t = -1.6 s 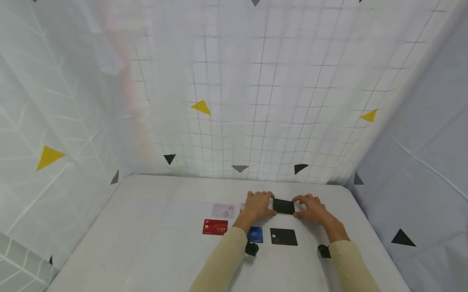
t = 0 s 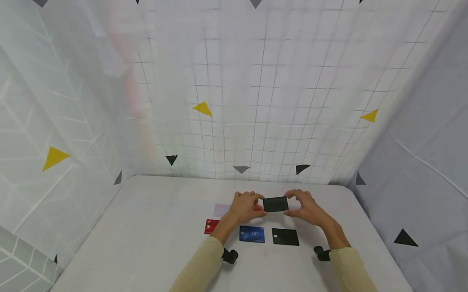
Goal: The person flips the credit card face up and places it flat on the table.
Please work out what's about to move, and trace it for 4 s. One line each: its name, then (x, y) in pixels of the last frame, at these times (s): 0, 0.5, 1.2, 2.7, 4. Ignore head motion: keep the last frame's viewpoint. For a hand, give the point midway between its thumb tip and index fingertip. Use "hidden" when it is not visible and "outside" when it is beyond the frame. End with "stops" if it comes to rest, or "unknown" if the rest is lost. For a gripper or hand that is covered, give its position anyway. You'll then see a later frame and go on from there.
right hand: (289, 204) (281, 202) (275, 201) (273, 211) (286, 214)

